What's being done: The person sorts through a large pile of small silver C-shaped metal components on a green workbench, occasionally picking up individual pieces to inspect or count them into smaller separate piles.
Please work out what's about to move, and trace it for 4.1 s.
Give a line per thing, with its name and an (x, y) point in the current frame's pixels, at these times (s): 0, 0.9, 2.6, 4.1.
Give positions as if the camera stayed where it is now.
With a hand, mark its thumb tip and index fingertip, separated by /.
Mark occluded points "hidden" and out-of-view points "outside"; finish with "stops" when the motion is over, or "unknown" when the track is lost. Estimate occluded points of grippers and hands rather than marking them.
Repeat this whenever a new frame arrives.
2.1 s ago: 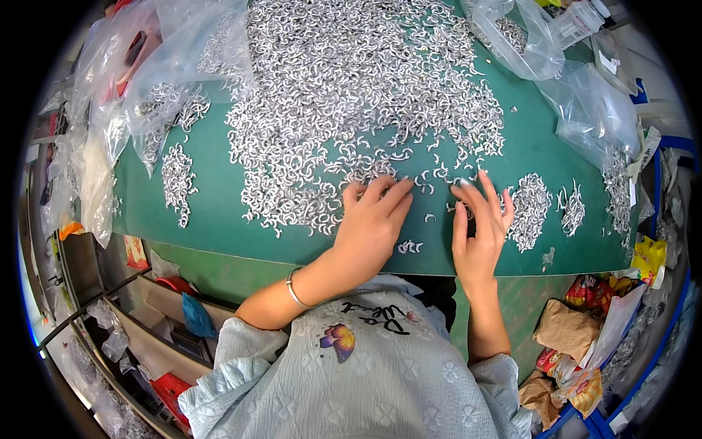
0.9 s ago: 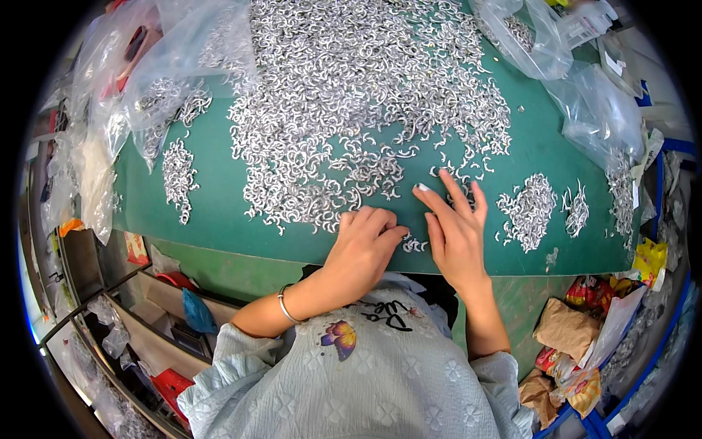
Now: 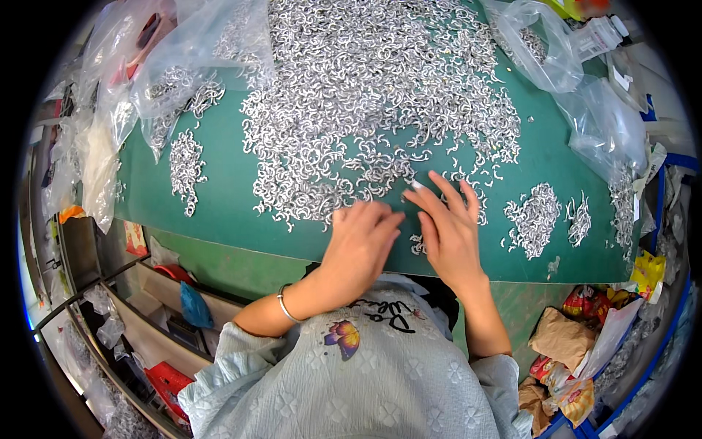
left hand: (392, 237)/(404, 214) (423, 217)/(424, 206) (407, 228)/(423, 207) (420, 236)/(435, 217)
right hand: (423, 212)/(418, 191) (446, 219)/(446, 193) (461, 209)/(468, 185) (468, 206)/(470, 180)

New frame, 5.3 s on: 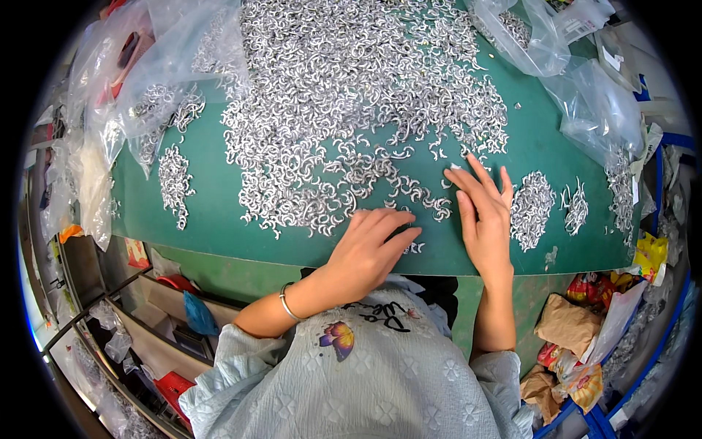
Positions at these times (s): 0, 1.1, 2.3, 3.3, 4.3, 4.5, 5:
single silver C-shaped piece: hidden hidden hidden hidden (435, 231) (439, 230) (407, 247)
left hand: (399, 251)/(417, 232) (409, 260)/(427, 241) (390, 240)/(405, 217) (410, 244)/(427, 220) (394, 249)/(404, 234) (396, 254)/(407, 238) (401, 262)/(403, 245)
right hand: (457, 192)/(452, 172) (443, 258)/(454, 220) (451, 235)/(455, 203) (461, 258)/(474, 225) (441, 242)/(447, 220) (444, 238)/(453, 217) (411, 245)/(424, 215)

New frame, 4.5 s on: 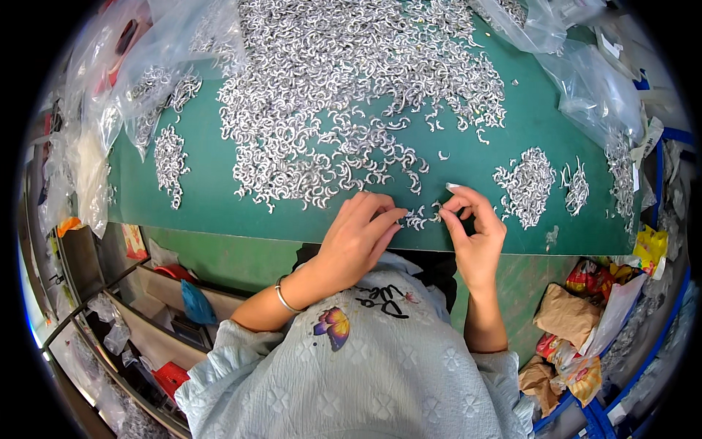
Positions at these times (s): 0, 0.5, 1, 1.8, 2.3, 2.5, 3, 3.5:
small bunch of silver C-shaped pieces: (417, 219) (417, 219) (417, 219) (413, 219) (404, 245) (417, 245) (450, 244) (516, 191)
single silver C-shaped piece: (437, 205) (403, 221) (233, 174) hidden hidden hidden hidden hidden
left hand: (393, 229)/(403, 212) (398, 237)/(399, 219) (228, 184)/(228, 179) (395, 222)/(425, 243) (383, 213)/(417, 227) (392, 220)/(418, 235) (465, 221)/(482, 233) (498, 186)/(507, 159)
right hand: (442, 214)/(450, 191) (407, 218)/(420, 187) (439, 211)/(434, 198) (429, 232)/(428, 204) (396, 255)/(391, 226) (400, 274)/(390, 255) (528, 223)/(535, 207) (521, 213)/(527, 199)

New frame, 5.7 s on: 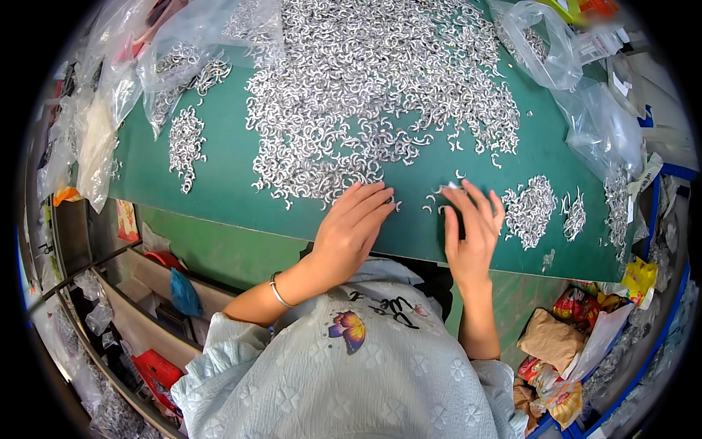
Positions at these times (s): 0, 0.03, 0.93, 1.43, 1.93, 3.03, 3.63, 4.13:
loose cluster of silver C-shaped pieces: hidden hidden hidden hidden (438, 195) (452, 191) (452, 193) hidden
left hand: (378, 226)/(393, 206) (379, 225)/(394, 206) (372, 213)/(386, 192) (402, 247)/(415, 224) (393, 249)/(409, 237) (393, 249)/(410, 236) (395, 246)/(411, 231) (400, 242)/(416, 223)
right hand: (439, 208)/(441, 191) (443, 208)/(445, 191) (419, 231)/(420, 210) (408, 179)/(410, 144) (449, 210)/(450, 186) (439, 215)/(440, 193) (434, 226)/(435, 204) (427, 215)/(431, 183)

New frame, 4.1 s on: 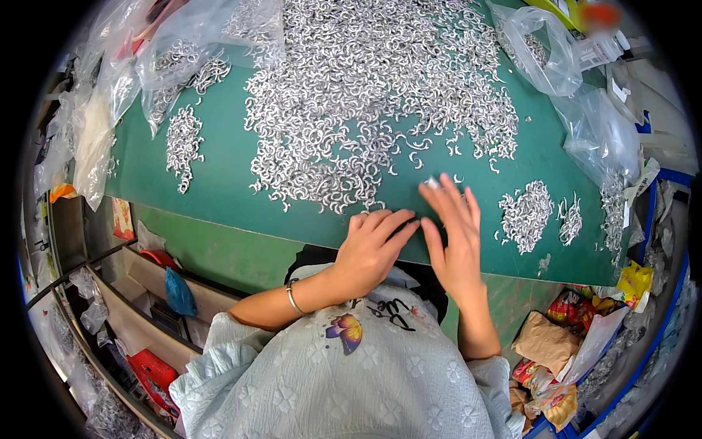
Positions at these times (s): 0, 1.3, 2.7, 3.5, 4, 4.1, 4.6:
loose cluster of silver C-shaped pieces: hidden (447, 209) (428, 207) stops
left hand: (397, 245)/(413, 227) (387, 255)/(404, 240) (389, 256)/(404, 242) (390, 254)/(406, 242) (390, 253)/(407, 242) (389, 253)/(407, 242) (382, 256)/(399, 237)
right hand: (425, 219)/(429, 187) (461, 236)/(463, 213) (426, 202)/(425, 172) (431, 215)/(434, 184) (445, 184)/(459, 147) (438, 192)/(449, 156) (426, 198)/(429, 161)

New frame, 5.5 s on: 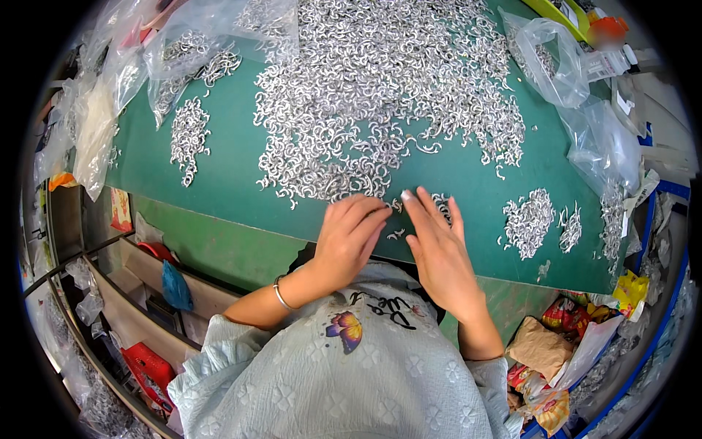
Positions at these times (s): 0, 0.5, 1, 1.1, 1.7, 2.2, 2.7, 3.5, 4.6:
few silver C-shaped pieces: (396, 233) (396, 233) (396, 233) (397, 230) (383, 248) (374, 258) (381, 263) (381, 263) hidden
left hand: (383, 229)/(390, 211) (371, 211)/(384, 196) (371, 220)/(392, 198) (376, 230)/(397, 207) (377, 285)/(392, 287) (384, 242)/(393, 250) (393, 256)/(400, 252) (393, 255)/(400, 256) (406, 267)/(420, 265)
right hand: (407, 237)/(407, 200) (408, 246)/(410, 201) (407, 245)/(416, 196) (404, 250)/(412, 201) (388, 259)/(383, 221) (413, 279)/(408, 262) (460, 246)/(464, 229) (467, 241)/(478, 221) (429, 273)/(430, 262)

